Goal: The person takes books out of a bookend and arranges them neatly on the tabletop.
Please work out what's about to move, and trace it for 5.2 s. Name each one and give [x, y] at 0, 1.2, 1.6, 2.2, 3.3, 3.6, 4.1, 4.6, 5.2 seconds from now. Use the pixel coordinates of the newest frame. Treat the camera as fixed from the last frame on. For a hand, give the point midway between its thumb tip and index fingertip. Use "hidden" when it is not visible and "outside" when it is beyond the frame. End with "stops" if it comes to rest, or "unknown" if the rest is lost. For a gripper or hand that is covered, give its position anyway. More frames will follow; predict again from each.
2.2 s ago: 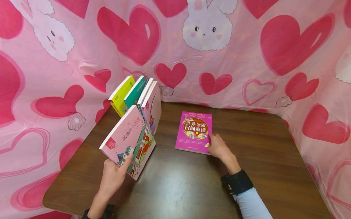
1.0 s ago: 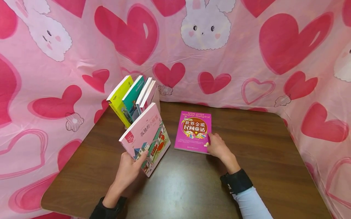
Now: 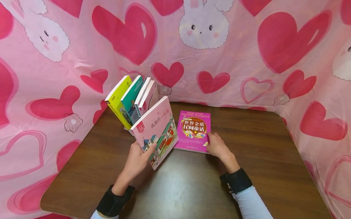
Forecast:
light pink book with castle and crab cover: [157, 134] [165, 133] [169, 131] [173, 131] [176, 132] [175, 132] [176, 130] [181, 124] [184, 123]
left hand: [155, 138] [161, 137] [164, 135] [168, 133] [165, 127] [161, 127] [160, 126] [163, 123] [164, 121]
right hand: [207, 142] [207, 139] [197, 126] [188, 128] [189, 129] [190, 128] [191, 128] [195, 124] [200, 124]

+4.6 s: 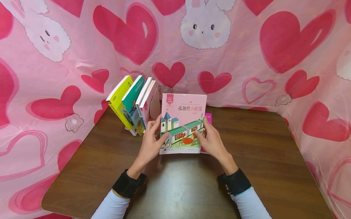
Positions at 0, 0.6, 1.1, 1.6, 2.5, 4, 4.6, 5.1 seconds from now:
light pink book with castle and crab cover: [183, 125] [185, 124] [187, 123] [190, 123] [195, 125] [195, 128] stops
left hand: [164, 124] [165, 122] [167, 120] [171, 119] [181, 119] [181, 123] [182, 128] [182, 128]
right hand: [197, 125] [201, 124] [202, 124] [205, 125] [206, 127] [206, 129] stops

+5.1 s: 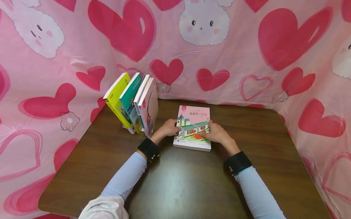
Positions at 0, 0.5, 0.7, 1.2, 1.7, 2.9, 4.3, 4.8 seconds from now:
left hand: [180, 126] [180, 125] [180, 125] [181, 125] [179, 125] [151, 135] [121, 113] [123, 112]
right hand: [205, 129] [207, 129] [207, 131] [207, 132] [205, 136] stops

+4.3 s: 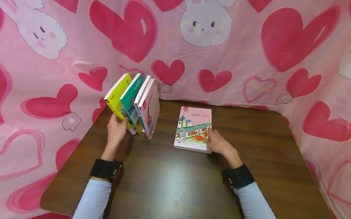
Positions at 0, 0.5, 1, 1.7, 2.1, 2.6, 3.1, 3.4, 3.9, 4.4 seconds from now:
yellow book: [119, 101] [119, 101] [119, 102] [119, 104] [119, 104] [119, 105] [118, 107] [118, 108] [117, 110] [115, 113]
left hand: [122, 114] [124, 112] [124, 112] [124, 112] [124, 112] [124, 113] [122, 114] [121, 115] [119, 117] [117, 120]

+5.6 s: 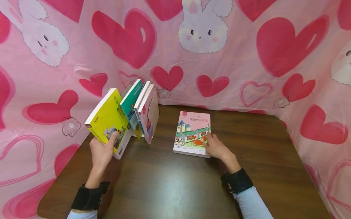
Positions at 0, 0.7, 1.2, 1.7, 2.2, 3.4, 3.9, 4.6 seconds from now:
yellow book: [110, 123] [110, 128] [110, 131] [111, 135] [114, 138] [124, 143] [129, 143] [137, 142]
left hand: [110, 130] [109, 135] [108, 138] [109, 143] [113, 146] [123, 151] [128, 151] [136, 149]

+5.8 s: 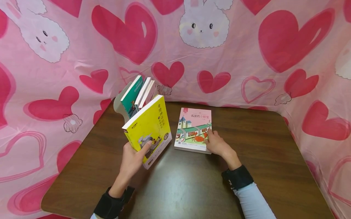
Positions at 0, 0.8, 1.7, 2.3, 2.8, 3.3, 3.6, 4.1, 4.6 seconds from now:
yellow book: [150, 132] [155, 128] [161, 129] [172, 129] [174, 130] [175, 127] [177, 126] [180, 125] [181, 124]
left hand: [149, 139] [153, 134] [159, 134] [169, 133] [170, 133] [168, 127] [169, 126] [169, 127] [166, 126]
right hand: [207, 137] [207, 137] [200, 125] [188, 124] [185, 131] [187, 129] [188, 128] [190, 126] [192, 126]

